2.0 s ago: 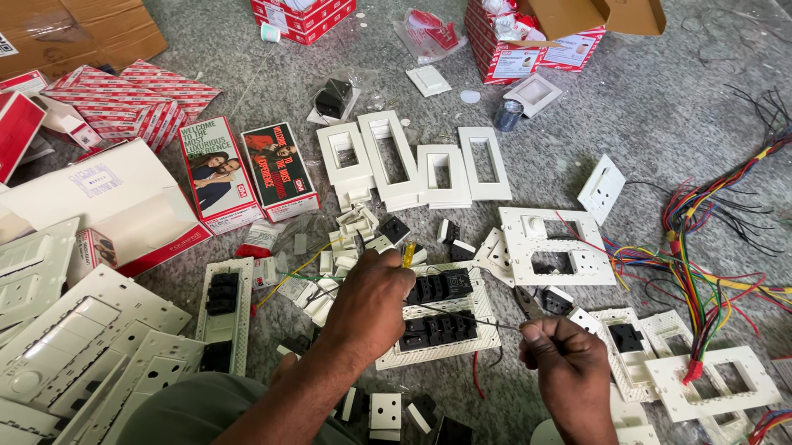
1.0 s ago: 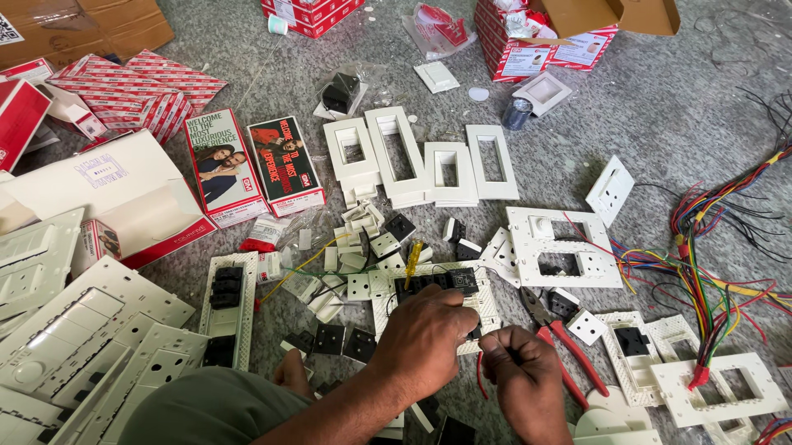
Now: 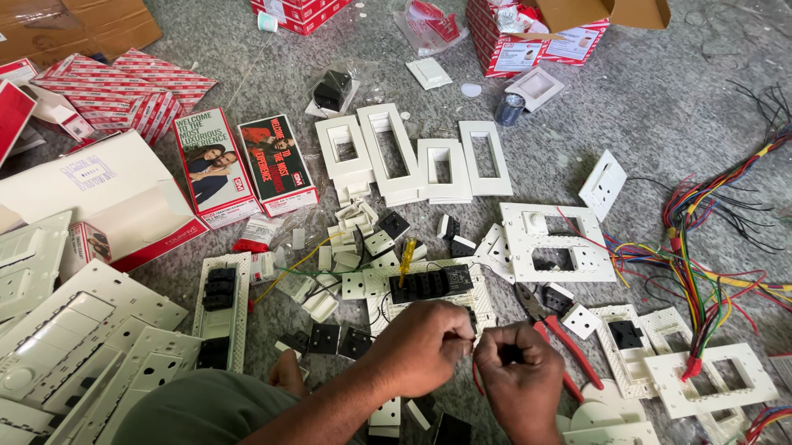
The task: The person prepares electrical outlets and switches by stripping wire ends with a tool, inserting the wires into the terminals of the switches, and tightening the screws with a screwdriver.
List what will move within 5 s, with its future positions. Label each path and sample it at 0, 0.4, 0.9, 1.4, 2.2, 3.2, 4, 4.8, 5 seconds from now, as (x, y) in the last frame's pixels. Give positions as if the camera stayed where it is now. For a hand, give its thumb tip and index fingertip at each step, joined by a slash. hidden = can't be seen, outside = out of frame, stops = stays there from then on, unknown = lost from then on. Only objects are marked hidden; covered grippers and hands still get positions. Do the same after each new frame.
yellow screwdriver: (406, 261) (406, 261) (406, 261) (413, 248) (455, 313) (441, 318) stops
thin black wire: (473, 346) (467, 344) (411, 312) (372, 325) (317, 344) stops
left hand: (465, 351)/(458, 348) (457, 351)/(449, 350) (381, 341)/(388, 337) (391, 331)/(398, 322) (398, 329)/(407, 322) (394, 333)/(412, 325) (397, 329)/(412, 325) (394, 327)/(406, 325) (395, 326)/(404, 320)
right hand: (485, 341)/(486, 341) (486, 343)/(477, 342) (447, 318)/(446, 315) (414, 249)/(413, 224) (463, 319)/(467, 290) (448, 319)/(446, 295) (455, 326)/(447, 293) (440, 319)/(439, 290) (443, 320)/(437, 297)

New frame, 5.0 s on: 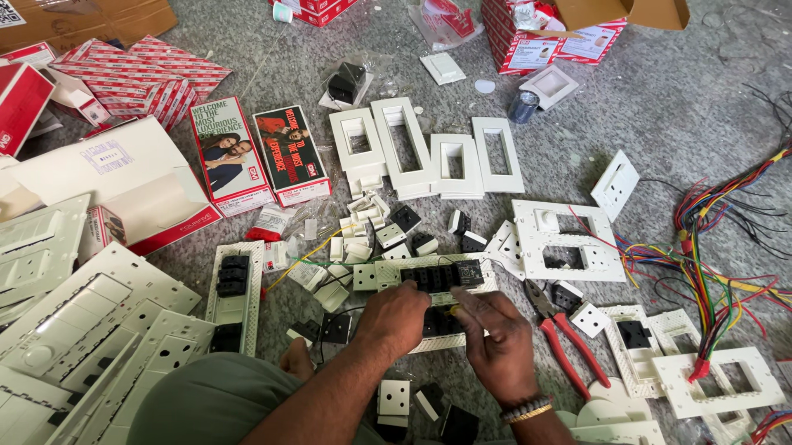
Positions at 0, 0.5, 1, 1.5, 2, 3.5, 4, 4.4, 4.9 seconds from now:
yellow screwdriver: (458, 309) (467, 310) (460, 306) (465, 309) (458, 306) (543, 351) stops
thin black wire: (328, 329) (329, 326) (328, 328) (328, 329) (330, 337) (426, 346) (431, 351) (438, 341) (457, 320)
white switch plate with two rows of black switches: (436, 303) (436, 303) (436, 303) (437, 300) (445, 299) (460, 310) stops
left hand: (409, 317)/(418, 312) (411, 322)/(430, 316) (407, 319)/(416, 317) (407, 320)/(416, 313) (400, 311)/(404, 302) (410, 324)/(426, 316) (413, 323)/(423, 324) (419, 343)/(434, 327) (444, 327)/(436, 325)
right hand: (459, 312)/(454, 289) (455, 312)/(475, 317) (455, 311)/(455, 297) (446, 316)/(452, 290) (456, 311)/(456, 298) (440, 364)/(442, 364) (441, 364)/(446, 362) (439, 355)/(443, 356) (465, 332)/(463, 333)

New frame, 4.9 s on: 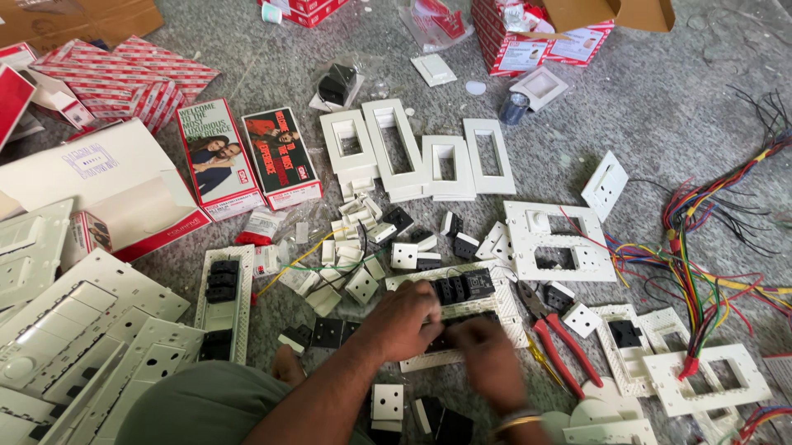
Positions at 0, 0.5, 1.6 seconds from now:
red-handled pliers: (551, 328) (544, 317) (465, 325)
thin black wire: (450, 321) (443, 230) (449, 280)
white switch plate with two rows of black switches: (455, 314) (422, 286) (402, 300)
left hand: (437, 329)/(429, 327) (420, 247)/(419, 255) (431, 285)/(426, 287)
right hand: (458, 334)/(456, 335) (536, 322)/(562, 331) (466, 379)/(446, 341)

